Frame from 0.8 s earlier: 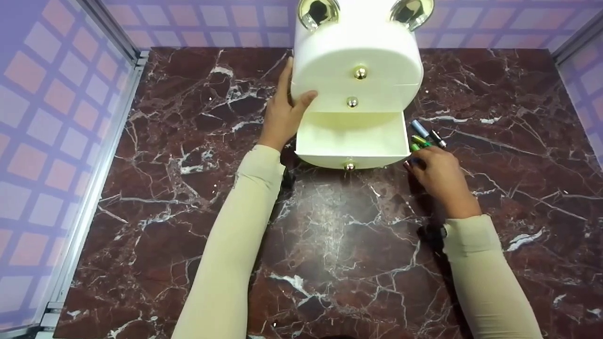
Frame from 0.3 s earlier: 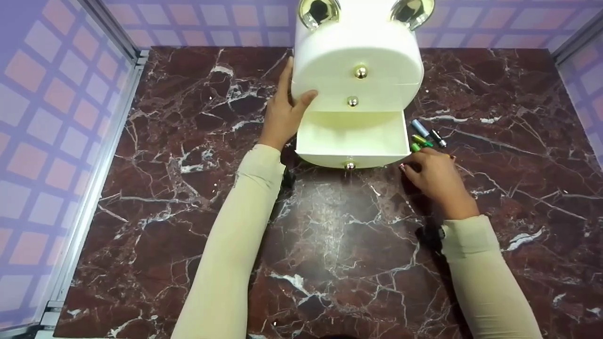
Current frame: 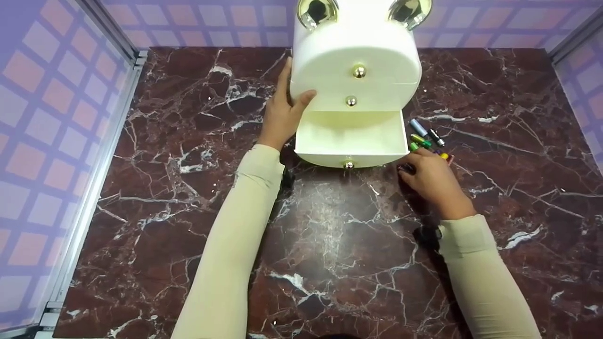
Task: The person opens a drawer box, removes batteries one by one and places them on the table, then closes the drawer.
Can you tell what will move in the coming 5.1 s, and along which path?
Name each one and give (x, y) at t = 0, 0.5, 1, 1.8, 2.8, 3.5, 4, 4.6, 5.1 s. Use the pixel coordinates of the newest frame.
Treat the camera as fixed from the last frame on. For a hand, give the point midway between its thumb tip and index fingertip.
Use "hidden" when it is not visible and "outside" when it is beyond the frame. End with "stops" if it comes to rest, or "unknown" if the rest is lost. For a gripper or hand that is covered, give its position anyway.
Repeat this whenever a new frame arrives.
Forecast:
white drawer with gold knob: (351, 145) (351, 145) (351, 145) (351, 145) (351, 145) (352, 136) (351, 128) (351, 123) (351, 121)
right hand: (396, 163) (405, 159) (405, 157) (398, 170) (342, 164) (344, 151) (342, 139) (341, 129) (342, 125)

